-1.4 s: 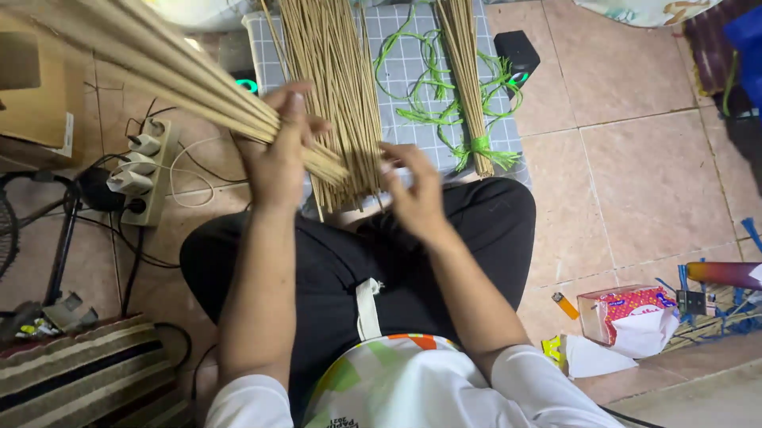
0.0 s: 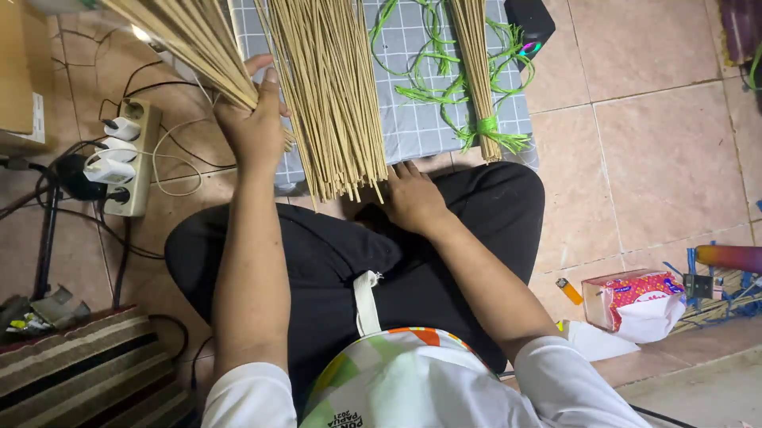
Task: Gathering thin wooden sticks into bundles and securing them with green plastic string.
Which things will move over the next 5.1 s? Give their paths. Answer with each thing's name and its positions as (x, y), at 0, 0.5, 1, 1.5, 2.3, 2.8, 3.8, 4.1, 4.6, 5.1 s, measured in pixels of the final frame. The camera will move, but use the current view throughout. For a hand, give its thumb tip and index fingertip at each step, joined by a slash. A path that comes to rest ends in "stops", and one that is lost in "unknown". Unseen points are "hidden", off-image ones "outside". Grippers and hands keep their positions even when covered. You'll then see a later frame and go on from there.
large bundle of thin wooden sticks: (202, 50) (137, 64) (212, 38) (230, 35) (217, 21) (209, 18) (262, 47) (248, 41) (206, 16) (211, 37)
small bunch of thin wooden sticks: hidden hidden hidden (368, 67) (379, 70) (388, 58) (333, 62) hidden hidden hidden
single thin wooden stick: hidden hidden hidden hidden hidden hidden (381, 60) (381, 60) (368, 47) (398, 31)
left hand: (270, 75)/(273, 63) (252, 78)/(255, 61) (275, 65)/(280, 49) (285, 71)/(291, 58) (283, 75)/(287, 61) (282, 73)/(287, 59) (341, 87)/(366, 84) (336, 95)/(341, 73) (269, 62)/(271, 49) (293, 63)/(308, 56)
right hand: (381, 202)/(383, 168) (426, 136)/(427, 130) (401, 82)/(398, 65) (379, 143)/(389, 136) (403, 143)/(399, 145) (425, 136)/(427, 134) (417, 162)/(406, 150) (366, 168)/(363, 150) (405, 126)/(409, 124) (466, 130)/(462, 130)

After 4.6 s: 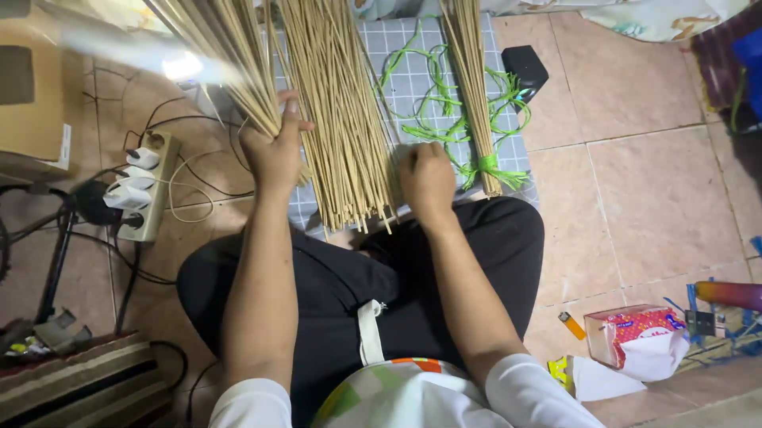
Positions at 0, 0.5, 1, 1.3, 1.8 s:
large bundle of thin wooden sticks: (236, 65) (240, 83) (217, 77) (222, 68) (303, 76)
single thin wooden stick: (379, 90) (407, 80) hidden hidden hidden
left hand: (289, 103)/(291, 92) (311, 105)/(325, 99) (317, 115)/(324, 99) (295, 106)/(293, 88) (344, 112)/(346, 115)
right hand: (411, 160)/(415, 158) (469, 166)/(465, 166) (410, 167)/(408, 166) (439, 142)/(444, 138) (417, 106)/(413, 105)

